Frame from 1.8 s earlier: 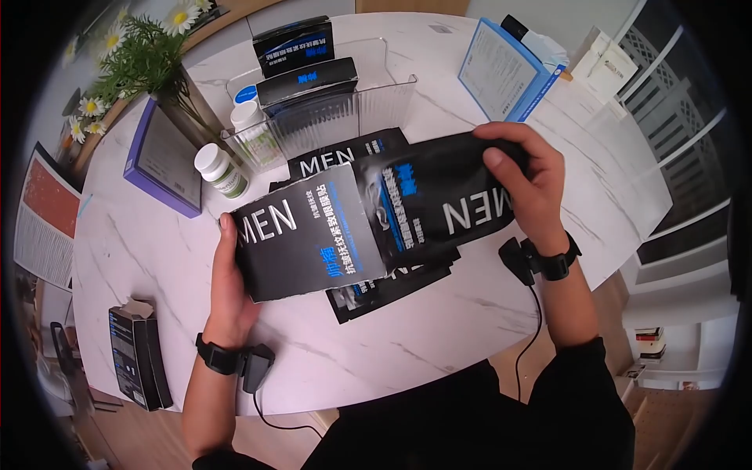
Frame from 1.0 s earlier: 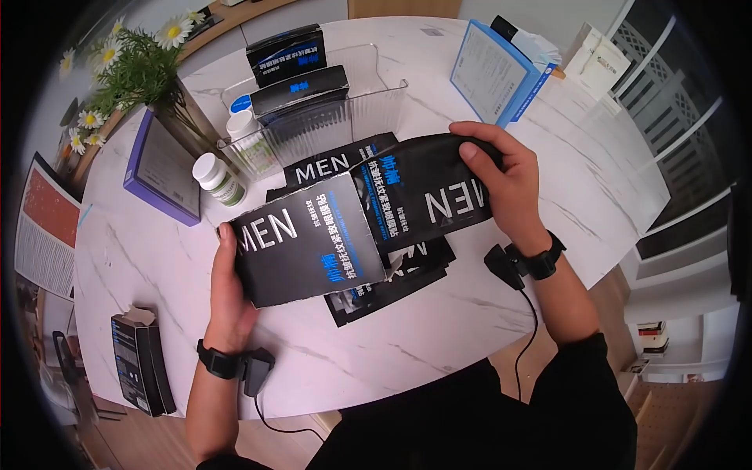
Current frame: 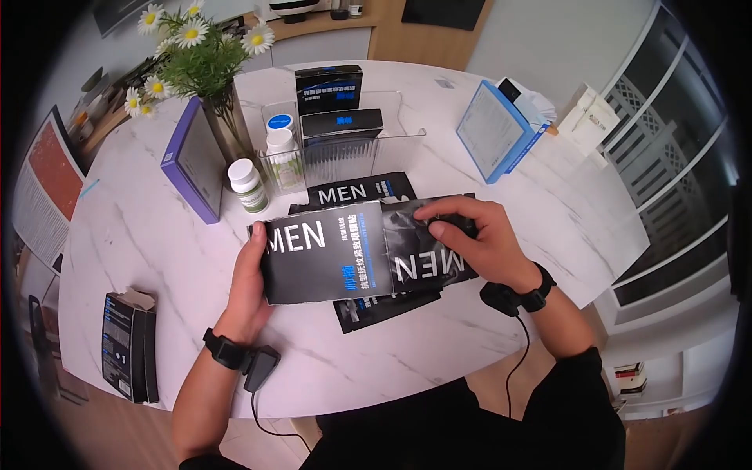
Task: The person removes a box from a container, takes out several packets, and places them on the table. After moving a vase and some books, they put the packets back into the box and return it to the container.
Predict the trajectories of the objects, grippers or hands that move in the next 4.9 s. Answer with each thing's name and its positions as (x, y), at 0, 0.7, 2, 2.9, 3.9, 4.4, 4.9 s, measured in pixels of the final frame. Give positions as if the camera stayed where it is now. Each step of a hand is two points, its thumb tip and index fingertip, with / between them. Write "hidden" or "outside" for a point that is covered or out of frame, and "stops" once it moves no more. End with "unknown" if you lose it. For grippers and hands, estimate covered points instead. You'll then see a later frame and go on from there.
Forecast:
black MEN cardboard box: (325, 253) (327, 253) (341, 271) (314, 238) stops
black MEN foil packet: (388, 301) (388, 301) (388, 301) (388, 301) (388, 301) (440, 224) (457, 203)
left hand: (256, 223)/(292, 225) (257, 222)/(291, 229) (271, 237)/(298, 233) (234, 219)/(278, 210) (243, 218)/(275, 211) (241, 218)/(276, 213) (248, 219)/(279, 213)
right hand: (438, 225)/(422, 207) (447, 226)/(434, 221) (427, 260)/(426, 253) (439, 240)/(444, 191) (447, 222)/(451, 203) (458, 201)/(468, 197) (503, 173)/(496, 162)

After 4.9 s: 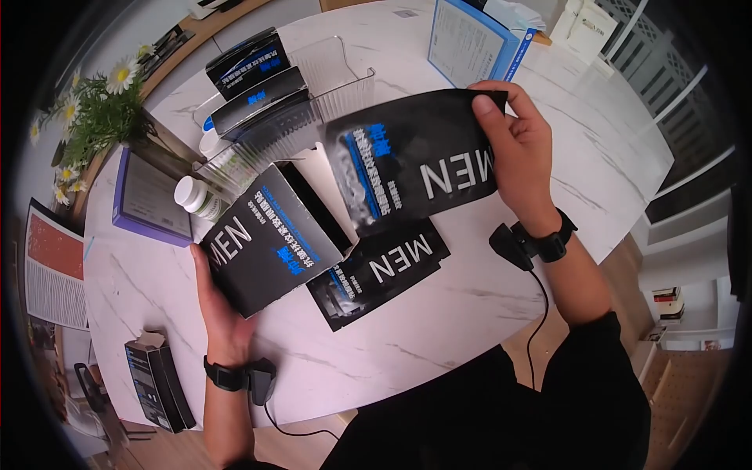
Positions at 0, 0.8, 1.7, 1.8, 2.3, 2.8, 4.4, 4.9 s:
black MEN cardboard box: (273, 240) (292, 254) (291, 253) (290, 254) (285, 248) (283, 245) (281, 242) (287, 247)
black MEN foil packet: (411, 161) (390, 212) (388, 208) (387, 210) (378, 194) (409, 129) (423, 135) (405, 167)
left hand: (195, 246)/(227, 224) (206, 251)/(244, 231) (204, 252)/(243, 232) (204, 251)/(244, 231) (201, 251)/(238, 230) (199, 249)/(235, 228) (199, 249)/(234, 228) (202, 253)/(240, 230)
right hand: (480, 98)/(467, 86) (405, 201)/(394, 181) (393, 232)/(395, 226) (392, 229)/(396, 225) (413, 171)/(408, 175) (465, 110)/(464, 88) (486, 101)/(463, 95) (451, 132)/(438, 116)

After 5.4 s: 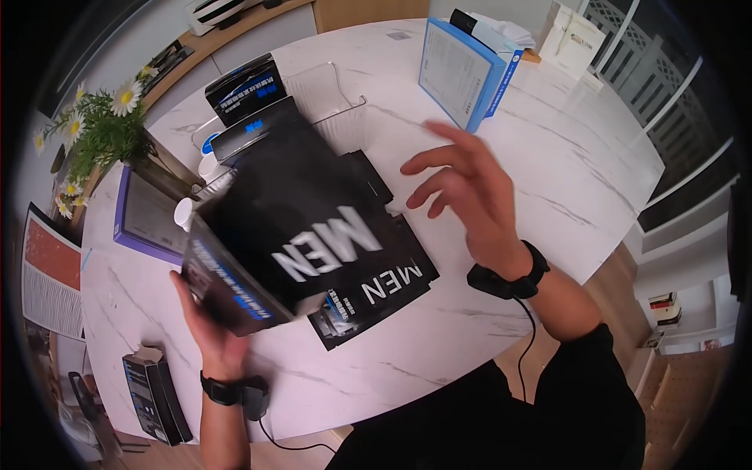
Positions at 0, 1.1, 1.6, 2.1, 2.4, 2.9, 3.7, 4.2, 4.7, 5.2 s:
black MEN cardboard box: (235, 282) (271, 264) (274, 265) (281, 270) (282, 272) (290, 283) (291, 284) (305, 292) (254, 252) (248, 250)
black MEN foil packet: (300, 211) (352, 201) (335, 185) (346, 184) (355, 190) (355, 239) (354, 252) hidden hidden hidden
black MEN foil packet: (371, 294) (444, 131) (389, 209) (362, 220) (372, 214) (364, 254) (365, 265) hidden hidden hidden
black MEN foil packet: hidden hidden hidden hidden hidden (283, 234) (283, 234) (283, 234) (304, 241) (323, 247)
black MEN foil packet: hidden (359, 305) (359, 305) (359, 305) (359, 305) (359, 305) hidden hidden (353, 281) (362, 276)
left hand: (183, 270)/(219, 245) (195, 270)/(229, 249) (198, 271)/(232, 250) (200, 271)/(239, 251) (198, 275)/(238, 252) (202, 280)/(240, 259) (203, 281)/(238, 259) (214, 286)/(246, 262) (176, 271)/(206, 247) (171, 271)/(201, 247)
right hand: (427, 198)/(418, 138) (531, 114)/(527, 101) (441, 149)/(434, 138) (412, 182)/(400, 168) (406, 178)/(402, 166) (380, 246)/(387, 240) (378, 266)/(383, 259) (379, 272)/(373, 267) (377, 283)/(368, 261) (373, 304)/(343, 270)

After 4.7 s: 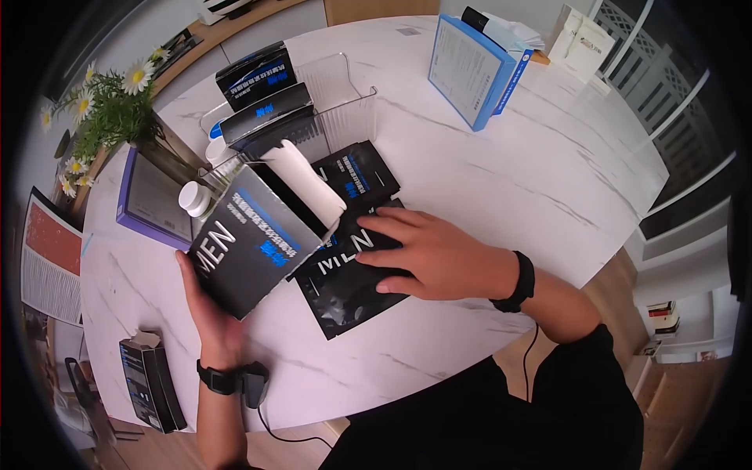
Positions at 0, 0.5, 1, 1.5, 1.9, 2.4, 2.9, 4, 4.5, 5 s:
black MEN foil packet: (311, 226) (330, 233) (347, 240) (368, 217) (371, 226) (373, 263) (371, 247) (371, 205) (379, 172) (393, 212)
black MEN foil packet: (358, 268) (368, 264) (385, 295) (401, 283) stops
right hand: (382, 271)/(373, 249) (377, 293)/(348, 258) (391, 250)/(375, 192) (403, 221)/(387, 164) (410, 212)/(398, 187) (410, 264)/(355, 224) (393, 248)/(370, 218) (403, 210)/(396, 176) (428, 169)/(426, 135) (435, 159)/(428, 150)

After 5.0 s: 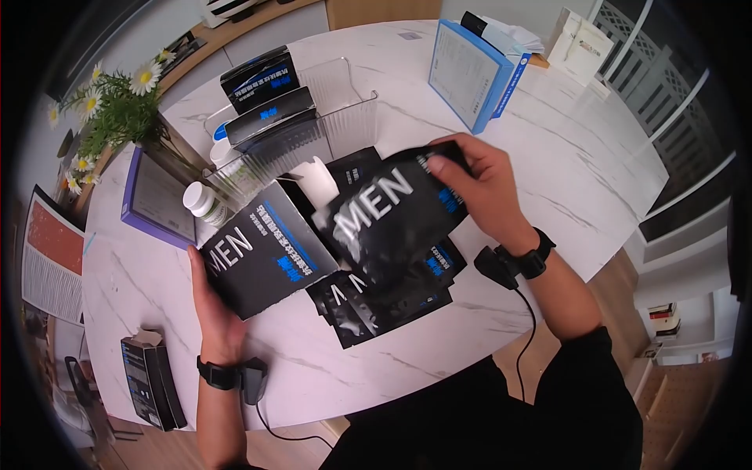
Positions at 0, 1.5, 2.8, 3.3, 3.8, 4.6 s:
black MEN cardboard box: (268, 248) (302, 277) hidden (274, 247) stops
black MEN foil packet: (349, 174) (349, 174) (362, 195) (367, 222) (377, 225) (397, 161)
left hand: (191, 247)/(225, 230) (210, 259)/(248, 241) unknown
right hand: (435, 160)/(428, 151) (379, 271)/(378, 263) (398, 238)/(384, 203) (399, 244)/(392, 213) (403, 240)/(383, 208) (464, 134)/(457, 133)

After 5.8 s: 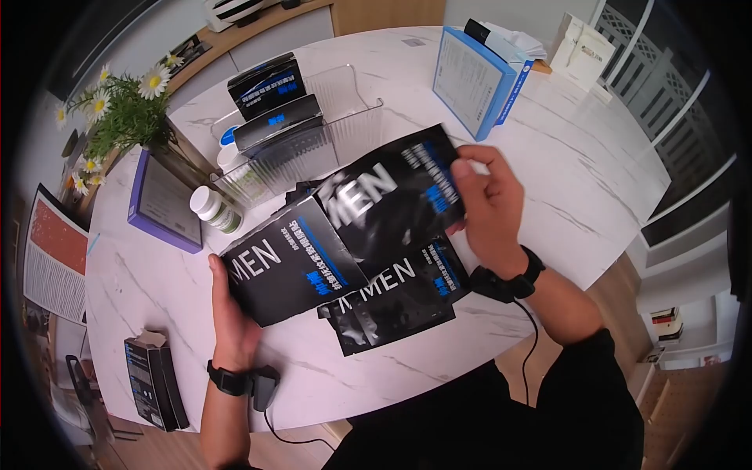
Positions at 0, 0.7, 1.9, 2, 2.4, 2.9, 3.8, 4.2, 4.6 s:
black MEN cardboard box: (291, 261) (317, 285) (339, 265) (342, 257) (358, 270) (367, 280) (372, 278) (374, 274) (363, 278)
left hand: (212, 254)/(252, 240) (224, 267)/(260, 246) (325, 307)/(311, 263) (329, 302)/(307, 249) (334, 302)/(277, 215) (350, 310)/(291, 249) (326, 311)/(333, 267) (322, 298)/(332, 256) (325, 311)/(324, 260)
right hand: (451, 167)/(444, 159) (392, 276)/(392, 270) (413, 277)/(409, 212) (410, 274)/(406, 210) (429, 274)/(431, 193) (434, 272)/(425, 254) (436, 257)/(428, 249) (437, 246)/(427, 237) (437, 279)/(426, 250)

